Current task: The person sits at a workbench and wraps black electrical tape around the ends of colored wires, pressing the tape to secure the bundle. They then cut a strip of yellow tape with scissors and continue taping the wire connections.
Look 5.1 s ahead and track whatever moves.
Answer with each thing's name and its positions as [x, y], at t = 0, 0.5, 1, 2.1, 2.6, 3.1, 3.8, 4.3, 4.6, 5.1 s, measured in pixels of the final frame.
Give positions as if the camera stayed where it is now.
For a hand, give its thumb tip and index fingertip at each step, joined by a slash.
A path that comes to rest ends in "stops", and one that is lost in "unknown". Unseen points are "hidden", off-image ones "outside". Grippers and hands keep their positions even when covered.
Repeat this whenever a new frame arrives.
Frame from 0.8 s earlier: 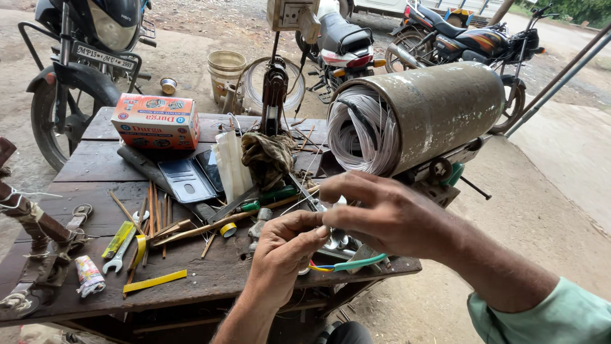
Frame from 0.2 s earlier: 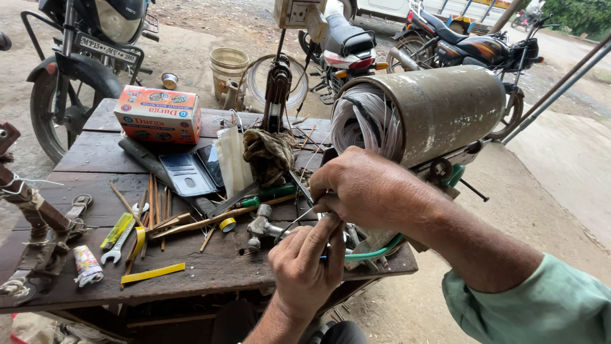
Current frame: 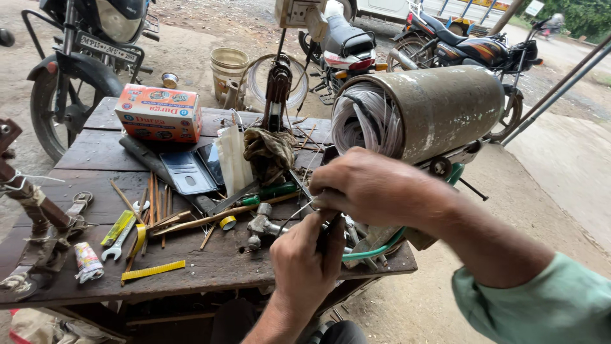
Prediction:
green cable with colored wire ends: [347, 256] [343, 256] [336, 262] [338, 262] [349, 264] [336, 266] stops
left hand: [340, 222]/[334, 211] [335, 215]/[323, 207] [321, 240]/[316, 231] [333, 241]/[332, 237] [342, 256]/[346, 252] [320, 212]/[318, 215] [320, 247]/[311, 219] [332, 243]/[336, 238] [334, 246]/[338, 240] [318, 236]/[313, 236]
right hand: [315, 205]/[322, 199] [349, 213]/[347, 209] [344, 220]/[333, 210] [345, 235]/[340, 226] [333, 224]/[334, 213] [351, 234]/[337, 220] [348, 245]/[337, 229] [341, 236]/[340, 228] [335, 232]/[333, 221] [346, 239]/[334, 228]

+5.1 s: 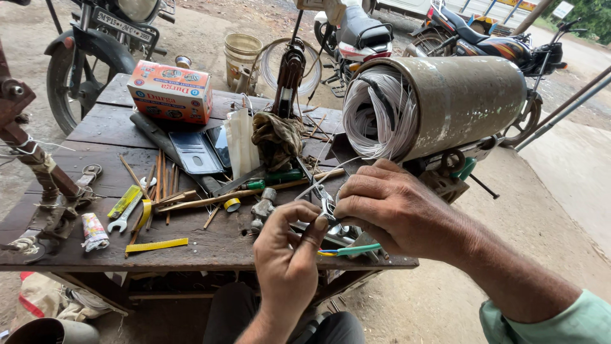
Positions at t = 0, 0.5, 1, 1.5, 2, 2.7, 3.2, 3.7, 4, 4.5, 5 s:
black electrical tape roll: hidden hidden hidden hidden hidden hidden hidden hidden hidden [323, 291] [344, 296]
left hand: [322, 221]/[318, 221] [325, 216]/[325, 215] [339, 238]/[337, 234] [335, 234]/[334, 233] [329, 235]/[323, 231] [335, 238]/[333, 233] [340, 247]/[345, 241] [291, 245]/[305, 213] [283, 234]/[299, 219] [308, 299]/[309, 279] [299, 289]/[310, 281]
right hand: [350, 226]/[339, 213] [351, 234]/[338, 220] [346, 233]/[340, 226] [342, 225]/[340, 218] [358, 239]/[336, 221] [359, 233]/[333, 208] [357, 233]/[338, 210] [302, 286]/[305, 271] [292, 265]/[294, 251] [321, 316]/[326, 300] [355, 322]/[353, 311]

